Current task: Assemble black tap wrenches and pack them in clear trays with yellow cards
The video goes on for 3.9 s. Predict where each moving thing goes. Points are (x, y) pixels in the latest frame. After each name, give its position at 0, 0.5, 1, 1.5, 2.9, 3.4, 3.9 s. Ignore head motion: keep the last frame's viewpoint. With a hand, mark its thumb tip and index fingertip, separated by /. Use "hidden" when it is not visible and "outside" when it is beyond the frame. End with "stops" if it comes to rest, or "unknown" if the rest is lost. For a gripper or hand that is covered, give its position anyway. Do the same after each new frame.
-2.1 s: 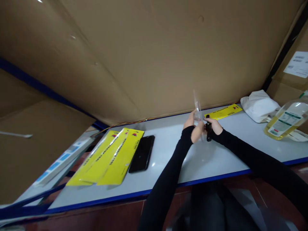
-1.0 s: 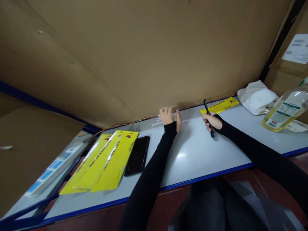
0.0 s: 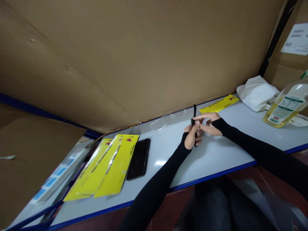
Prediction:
right hand: (198, 125)/(194, 121) (197, 127)/(199, 123) (200, 127)/(198, 123) (204, 125)/(198, 126) (200, 129)/(197, 127) (199, 128)/(195, 125) (201, 126)/(197, 126)

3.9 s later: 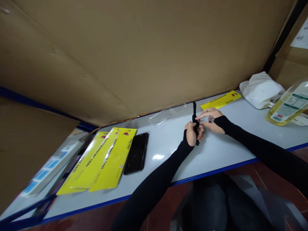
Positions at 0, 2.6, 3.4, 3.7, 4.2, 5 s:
black tap wrench: (195, 121) (203, 115) (200, 114) (197, 114) stops
small black metal clamp plate: hidden (205, 123) (203, 116) (202, 116) hidden hidden
right hand: (202, 122)/(198, 122) (200, 109)/(200, 118) (198, 116)/(202, 114) (198, 119)/(199, 113) (200, 116)/(197, 115) (202, 119)/(198, 118)

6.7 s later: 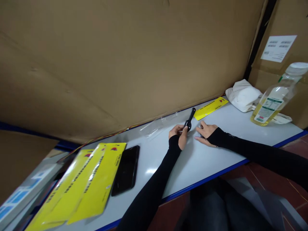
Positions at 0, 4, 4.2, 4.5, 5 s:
black tap wrench: (188, 124) (163, 153) stops
clear plastic tray: hidden (177, 114) (171, 114) (162, 117) (160, 119)
left hand: (188, 126)/(187, 129) (180, 114)/(178, 114) (164, 118)/(164, 116) (157, 122)/(154, 118) (168, 118)/(161, 113)
right hand: (195, 137)/(198, 131) (193, 111)/(191, 114) (193, 111)/(194, 115) (195, 111)/(198, 113) (193, 119)/(193, 113)

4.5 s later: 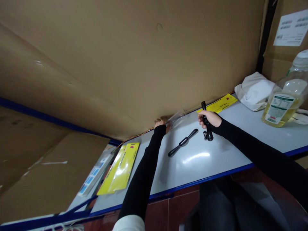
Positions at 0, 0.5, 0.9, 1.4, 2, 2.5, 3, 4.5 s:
black tap wrench: (206, 121) (201, 124) (194, 122) (188, 128) stops
clear plastic tray: (172, 119) (169, 122) (166, 126) stops
left hand: (169, 124)/(167, 121) (176, 121)/(171, 116) (195, 130)/(196, 122) (192, 130)/(192, 130) stops
right hand: (198, 114)/(199, 116) (194, 122)/(195, 116) (191, 128)/(186, 117) (192, 130)/(191, 126) (195, 130)/(193, 129) (194, 132)/(193, 125) (195, 130)/(195, 123) (193, 129)/(193, 121)

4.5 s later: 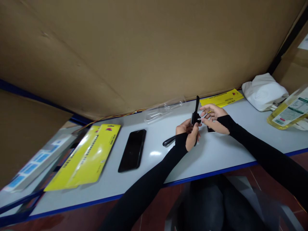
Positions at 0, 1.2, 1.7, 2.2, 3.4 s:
right hand: (202, 119)/(202, 110) (198, 122)/(201, 113) (201, 117)/(201, 112) (198, 123)/(200, 116) (201, 120)/(197, 122)

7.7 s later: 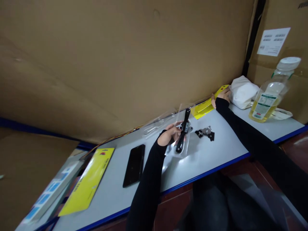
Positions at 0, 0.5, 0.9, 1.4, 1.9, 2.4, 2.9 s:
black tap wrench: (184, 128) (190, 116) (198, 112) (199, 113) (190, 116) (183, 124) (185, 126)
clear plastic tray: (179, 132) (188, 111) (174, 115) (161, 119) (158, 123) stops
left hand: (182, 129)/(186, 122) (193, 118)/(191, 106) unknown

